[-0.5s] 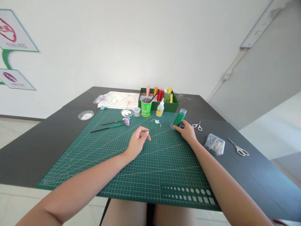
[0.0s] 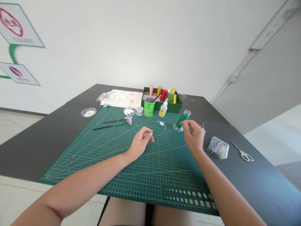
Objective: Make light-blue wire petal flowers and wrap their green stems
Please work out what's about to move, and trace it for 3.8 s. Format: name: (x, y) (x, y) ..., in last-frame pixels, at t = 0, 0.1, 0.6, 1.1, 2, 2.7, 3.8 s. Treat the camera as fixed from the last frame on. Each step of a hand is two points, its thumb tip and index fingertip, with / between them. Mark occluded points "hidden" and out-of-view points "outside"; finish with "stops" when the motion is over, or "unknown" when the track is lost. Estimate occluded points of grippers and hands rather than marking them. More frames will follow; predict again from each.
light-blue petal flower with green stem: (161, 124) (162, 124) (163, 125) (163, 131) (181, 159) (180, 152) (163, 123)
left hand: (152, 133)/(153, 134) (153, 133)/(153, 134) (154, 134)/(154, 134) (154, 138)/(155, 139) (166, 156)/(165, 158) (163, 149)/(163, 151) (152, 132)/(153, 130)
right hand: (184, 124)/(182, 123) (168, 130)/(165, 134) (157, 137)/(153, 135) (160, 141)/(155, 143) (167, 132)/(162, 131) (164, 135)/(160, 135) (161, 140)/(158, 141)

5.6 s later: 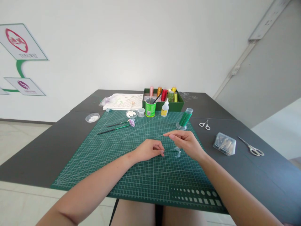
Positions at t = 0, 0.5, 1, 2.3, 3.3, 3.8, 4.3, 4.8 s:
light-blue petal flower with green stem: (177, 151) (181, 154) (169, 127) (154, 116) (149, 114) (169, 127) (165, 125) (169, 135)
left hand: (163, 152)/(163, 154) (166, 154)/(166, 155) (159, 136)/(158, 136) (148, 126)/(148, 124) (146, 124)/(146, 122) (161, 136)/(161, 135) (158, 134)/(158, 133) (159, 142)/(159, 144)
right hand: (169, 135)/(163, 136) (169, 131)/(165, 131) (165, 138)/(162, 139) (189, 125)/(189, 128) (206, 123)/(201, 118) (166, 146)/(156, 137) (163, 140)/(158, 140) (166, 145)/(162, 148)

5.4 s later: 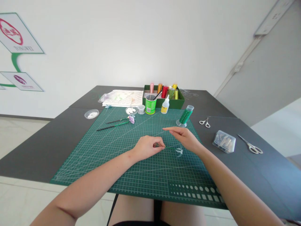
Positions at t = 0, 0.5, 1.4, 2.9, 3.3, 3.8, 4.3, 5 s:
light-blue petal flower with green stem: (179, 151) (179, 143) (163, 120) (162, 118) (166, 121) (166, 124) (180, 152) (178, 130)
left hand: (163, 148)/(163, 149) (163, 144)/(162, 145) (154, 129)/(155, 128) (155, 129)/(155, 127) (159, 132)/(160, 131) (157, 133)/(157, 132) (164, 149)/(165, 151) (162, 136)/(162, 135)
right hand: (170, 131)/(162, 130) (169, 132)/(163, 131) (167, 136)/(161, 137) (170, 129)/(165, 128) (163, 133)/(159, 131) (162, 139)/(159, 144) (172, 131)/(167, 131) (167, 134)/(164, 135)

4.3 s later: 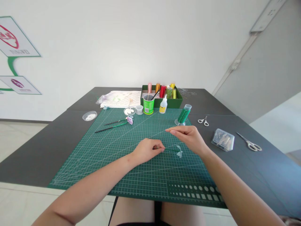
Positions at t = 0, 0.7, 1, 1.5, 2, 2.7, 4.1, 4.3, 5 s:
light-blue petal flower with green stem: (179, 151) (175, 129) (157, 114) (141, 110) (145, 111) (162, 121) (170, 133) stops
left hand: (163, 150)/(164, 152) (160, 136)/(160, 136) (149, 125)/(150, 124) (142, 122)/(142, 121) (144, 122)/(143, 121) (155, 130)/(156, 129) (160, 135)/(161, 136) stops
right hand: (170, 131)/(165, 131) (165, 134)/(162, 135) (165, 137)/(162, 138) (196, 120)/(195, 121) (219, 118)/(217, 119) (206, 112)/(200, 110) (178, 124)/(166, 128) (180, 119)/(171, 130) (179, 122)/(171, 135)

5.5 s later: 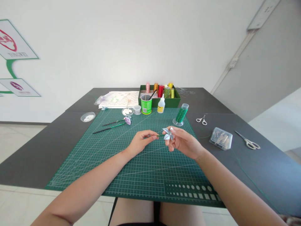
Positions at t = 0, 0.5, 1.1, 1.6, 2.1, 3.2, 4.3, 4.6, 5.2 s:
light-blue petal flower with green stem: (168, 134) (169, 133) (168, 132) (169, 132) (167, 130) (163, 122) (165, 122) (163, 120) (162, 120)
left hand: (157, 137)/(159, 137) (157, 137)/(159, 137) (157, 136)/(158, 136) (157, 137)/(159, 136) (157, 136)/(158, 135) (156, 135)/(158, 133) (155, 133)/(157, 132) stops
right hand: (171, 129)/(164, 135) (167, 132)/(164, 136) (173, 122)/(162, 131) (173, 123)/(172, 133) (173, 123)/(170, 132) (174, 127)/(166, 122) (169, 129)/(167, 117) (155, 140)/(150, 133) (156, 137)/(160, 137)

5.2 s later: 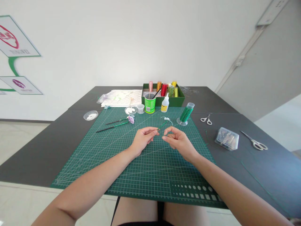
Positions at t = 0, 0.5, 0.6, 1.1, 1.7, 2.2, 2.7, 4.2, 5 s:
light-blue petal flower with green stem: (167, 119) (168, 120) (168, 120) (167, 119) (178, 139) (189, 160) (190, 153) (159, 115) (160, 115)
left hand: (159, 131)/(160, 130) (159, 132)/(160, 130) (159, 132)/(160, 130) (158, 131)/(159, 129) (163, 143)/(164, 142) (170, 156)/(169, 157) (169, 151)/(169, 152) (152, 128)/(152, 126) (153, 128)/(153, 127)
right hand: (162, 137)/(165, 136) (161, 137)/(166, 136) (161, 137)/(166, 136) (161, 138)/(163, 137) (170, 139)/(164, 141) (172, 130)/(168, 132) (169, 131)/(166, 134) (171, 150)/(168, 139) (173, 146)/(172, 147)

